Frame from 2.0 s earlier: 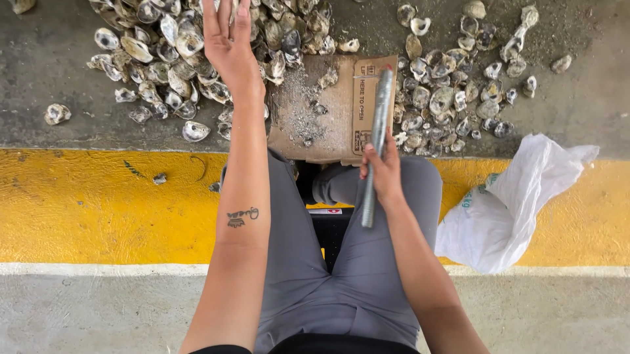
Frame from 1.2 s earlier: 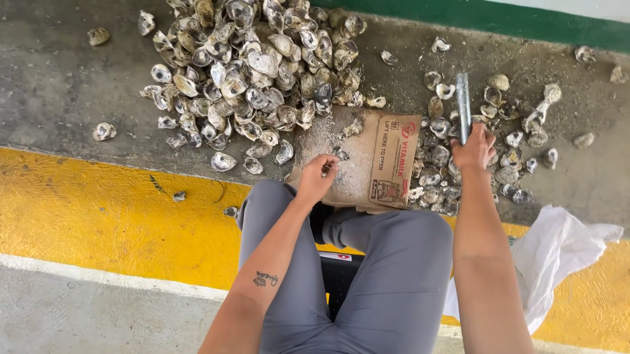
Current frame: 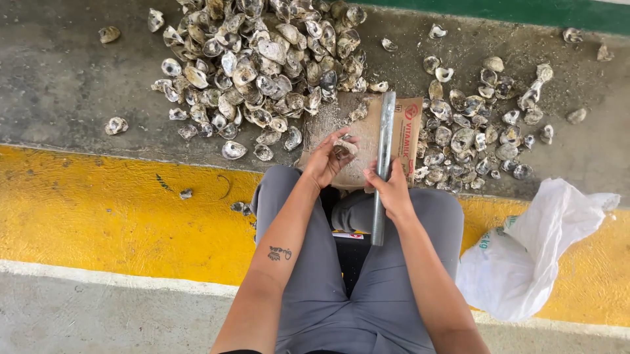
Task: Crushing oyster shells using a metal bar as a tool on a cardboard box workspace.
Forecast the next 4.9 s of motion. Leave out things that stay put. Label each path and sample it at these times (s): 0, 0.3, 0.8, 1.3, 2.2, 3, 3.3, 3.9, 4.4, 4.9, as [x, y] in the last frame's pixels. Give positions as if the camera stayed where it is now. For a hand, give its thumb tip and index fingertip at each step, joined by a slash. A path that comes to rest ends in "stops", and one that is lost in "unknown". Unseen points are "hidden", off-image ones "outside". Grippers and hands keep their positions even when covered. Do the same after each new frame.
metal bar with a spike: [383, 169] [375, 188] [373, 185] [375, 191] [362, 189] [360, 190] [364, 181] [364, 180] [360, 186] [364, 183]
brownish oyster shell: [343, 151] [330, 141] [326, 144] [332, 134] stops
left hand: [331, 135]/[348, 130] [317, 129]/[328, 132] [329, 145]/[332, 139] [339, 141]/[325, 134] [331, 152]/[327, 134] stops
right hand: [366, 171]/[376, 161] [360, 184]/[369, 180] [359, 183]/[367, 176] [362, 188]/[369, 180] [354, 184]/[359, 180] [351, 184]/[361, 178] [354, 180]/[364, 176] [355, 179]/[365, 172] [351, 181]/[362, 177] [356, 178]/[361, 174]

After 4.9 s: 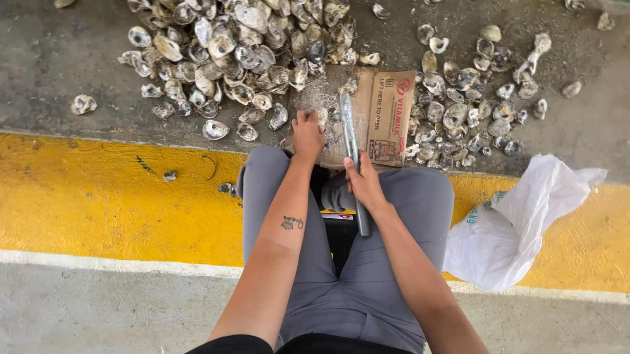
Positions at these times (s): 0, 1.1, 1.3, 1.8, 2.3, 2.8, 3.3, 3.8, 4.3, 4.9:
metal bar with a spike: [354, 164] [496, 133] [489, 124] [472, 120] [428, 125] [395, 150] [356, 174] [357, 169] [356, 172] [354, 174]
small grey oyster shell: hidden hidden hidden [442, 108] [387, 135] [334, 126] [319, 126] stops
left hand: [320, 128]/[315, 111] [320, 132]/[323, 125] [324, 137]/[326, 130] [372, 146]/[376, 140] [375, 143]/[372, 132] [333, 134]/[326, 121] [320, 138]/[311, 119] [319, 136]/[313, 120] stops
right hand: [345, 159]/[351, 154] [481, 134]/[496, 123] [470, 129]/[491, 122] [454, 115]/[460, 104] [400, 146]/[416, 123] [380, 148]/[388, 140] [345, 167]/[356, 152] [345, 165]/[358, 148] [345, 167]/[355, 150] [344, 171]/[358, 150]

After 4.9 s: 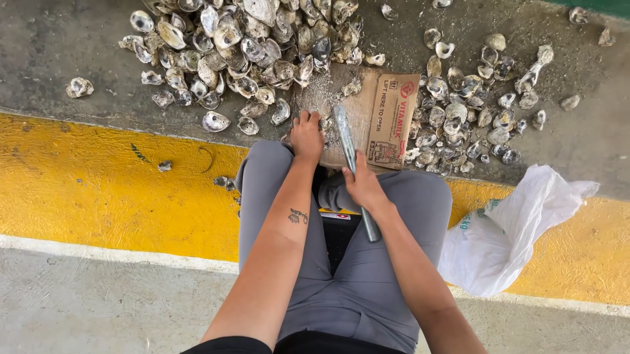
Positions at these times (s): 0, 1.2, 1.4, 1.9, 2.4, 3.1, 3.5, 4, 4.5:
metal bar with a spike: [355, 172] [359, 163] [354, 172] [358, 173] [374, 170] [516, 107] [490, 98] [504, 83] [399, 157]
oval cream oyster shell: hidden hidden hidden hidden hidden hidden hidden [470, 74] [351, 113]
left hand: [320, 134]/[318, 117] [320, 134]/[315, 116] [320, 135]/[318, 117] [324, 134]/[315, 116] [286, 45]/[287, 42] [323, 116]/[315, 102] [341, 129]/[338, 115] [367, 136]/[365, 126] [345, 128]/[344, 127]
right hand: [345, 169]/[360, 149] [348, 162]/[363, 141] [343, 168]/[356, 148] [348, 169]/[358, 153] [365, 162]/[373, 151] [494, 104]/[513, 97] [474, 94]/[489, 91] [478, 83]/[496, 78] [383, 148]/[393, 142]

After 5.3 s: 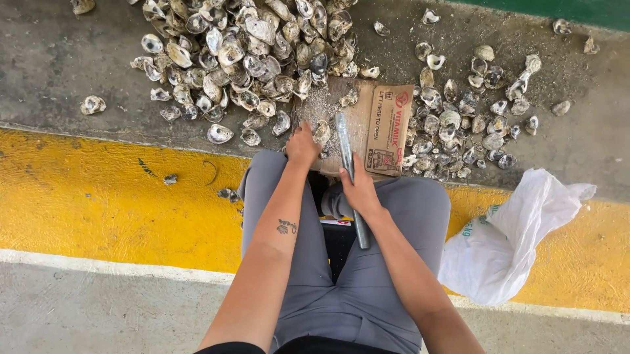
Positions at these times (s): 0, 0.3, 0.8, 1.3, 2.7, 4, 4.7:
metal bar with a spike: [351, 180] [351, 181] [354, 171] [351, 178] [500, 187] [512, 95] [371, 176]
round white oyster shell: hidden hidden hidden hidden hidden [474, 100] [326, 125]
left hand: [320, 148]/[305, 126] [319, 136]/[311, 134] [317, 138]/[315, 136] [318, 138]/[315, 136] [318, 127]/[317, 123] [385, 136]/[388, 133] [330, 135]/[324, 117]
right hand: [342, 169]/[354, 151] [341, 170]/[353, 150] [343, 166]/[356, 145] [341, 167]/[354, 146] [488, 174]/[496, 171] [486, 93]/[502, 81] [360, 160]/[365, 160]

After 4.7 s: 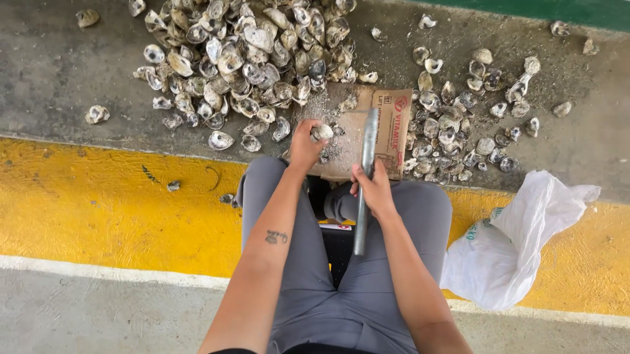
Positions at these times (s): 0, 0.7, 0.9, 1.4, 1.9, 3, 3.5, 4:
metal bar with a spike: [366, 181] [351, 190] [355, 180] [351, 188] [349, 188] [359, 178] [360, 173] [354, 179]
right hand: [354, 166]/[360, 166] [341, 177]/[353, 160] [345, 171]/[359, 150] [340, 177]/[355, 158] [337, 178]/[351, 157] [348, 182]/[358, 170] [348, 181]/[362, 164] [344, 181]/[356, 165]

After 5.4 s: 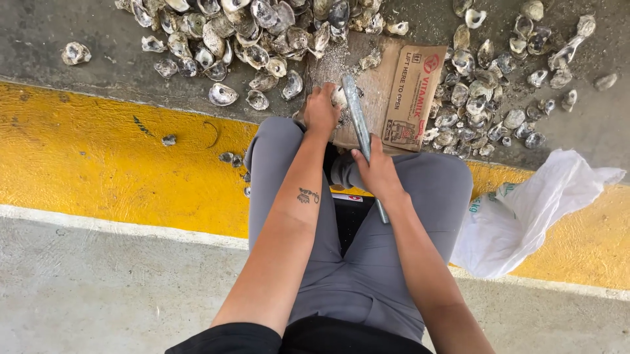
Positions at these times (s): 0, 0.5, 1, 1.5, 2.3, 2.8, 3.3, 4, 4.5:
metal bar with a spike: [366, 148] [373, 139] [368, 149] [372, 138] [365, 149] [371, 143] [366, 151] [426, 152] [425, 150]
left hand: [338, 108]/[334, 86] [340, 108]/[335, 88] [339, 108]/[335, 87] [337, 108]/[333, 87] [334, 109]/[331, 87] [334, 108]/[332, 87] [335, 106]/[331, 85] [343, 106]/[340, 82] [352, 98]/[345, 95]
right hand: [355, 151]/[372, 135] [360, 147]/[375, 134] [357, 150]/[372, 137] [359, 144]/[377, 131] [354, 152]/[368, 135] [358, 149]/[374, 136] [354, 153]/[368, 143] [422, 146]/[417, 144] [426, 129]/[422, 133]

